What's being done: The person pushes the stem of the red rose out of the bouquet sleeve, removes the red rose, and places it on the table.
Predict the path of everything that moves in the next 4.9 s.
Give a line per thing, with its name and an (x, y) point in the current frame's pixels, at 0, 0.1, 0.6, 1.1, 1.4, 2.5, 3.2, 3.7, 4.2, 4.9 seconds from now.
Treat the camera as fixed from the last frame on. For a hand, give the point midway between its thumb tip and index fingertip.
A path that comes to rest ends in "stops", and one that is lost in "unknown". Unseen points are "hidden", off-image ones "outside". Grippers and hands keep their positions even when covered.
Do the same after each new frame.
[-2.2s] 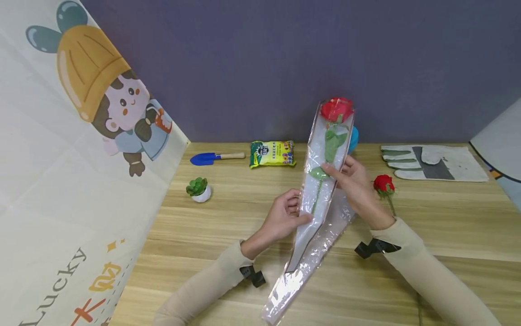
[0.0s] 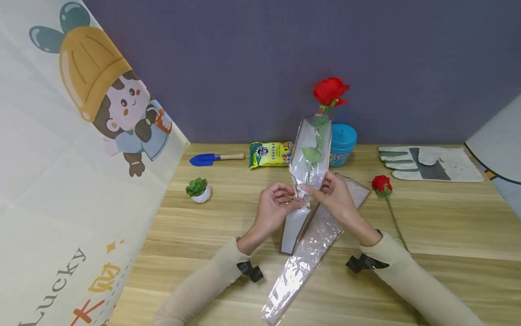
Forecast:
large red rose with leafy stem: (319, 138) (319, 137) (327, 139) (328, 135) (354, 121) (340, 131) (335, 139) (344, 150) (348, 157) (349, 164)
white and clear bouquet sleeve: (305, 183) (305, 183) (307, 182) (312, 180) (325, 171) (317, 182) (314, 187) (317, 194) (320, 198) (322, 205)
left hand: (301, 199) (300, 198) (301, 197) (306, 200) (311, 207) (312, 190) (310, 194) (312, 204) (314, 211) (316, 217)
right hand: (310, 180) (310, 180) (313, 180) (317, 174) (329, 163) (323, 174) (327, 169) (349, 155) (368, 139) (371, 139)

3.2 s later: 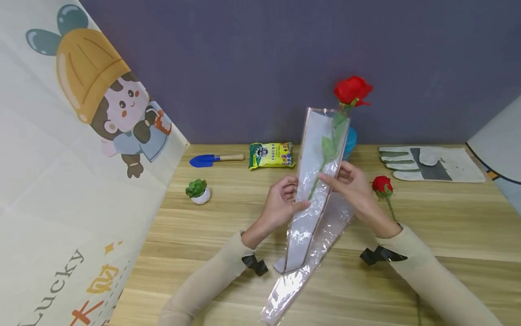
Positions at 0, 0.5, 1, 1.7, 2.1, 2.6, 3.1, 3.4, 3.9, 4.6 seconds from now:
large red rose with leafy stem: (334, 139) (343, 151) (347, 158) (348, 165) (348, 166) (347, 166) (354, 165) (357, 161) (387, 143) (432, 144)
white and clear bouquet sleeve: (313, 187) (316, 195) (319, 199) (321, 206) (321, 208) (317, 212) (314, 215) (311, 215) (303, 221) (281, 220)
left hand: (310, 195) (311, 205) (313, 213) (315, 218) (316, 221) (313, 223) (311, 225) (308, 226) (298, 226) (281, 216)
right hand: (326, 170) (348, 156) (367, 139) (371, 140) (366, 141) (366, 139) (370, 135) (374, 131) (413, 109) (463, 115)

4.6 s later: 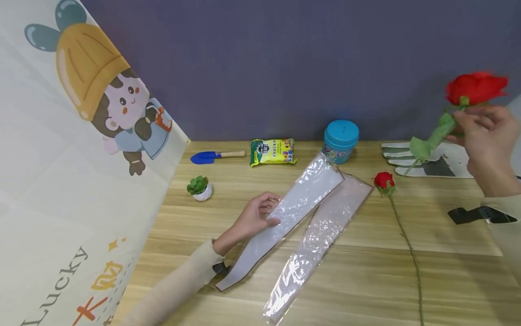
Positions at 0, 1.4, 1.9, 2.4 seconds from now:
large red rose with leafy stem: (436, 140) (450, 225) (445, 230) hidden
left hand: (283, 213) (273, 218) (272, 218) unknown
right hand: (467, 111) (458, 194) (445, 202) unknown

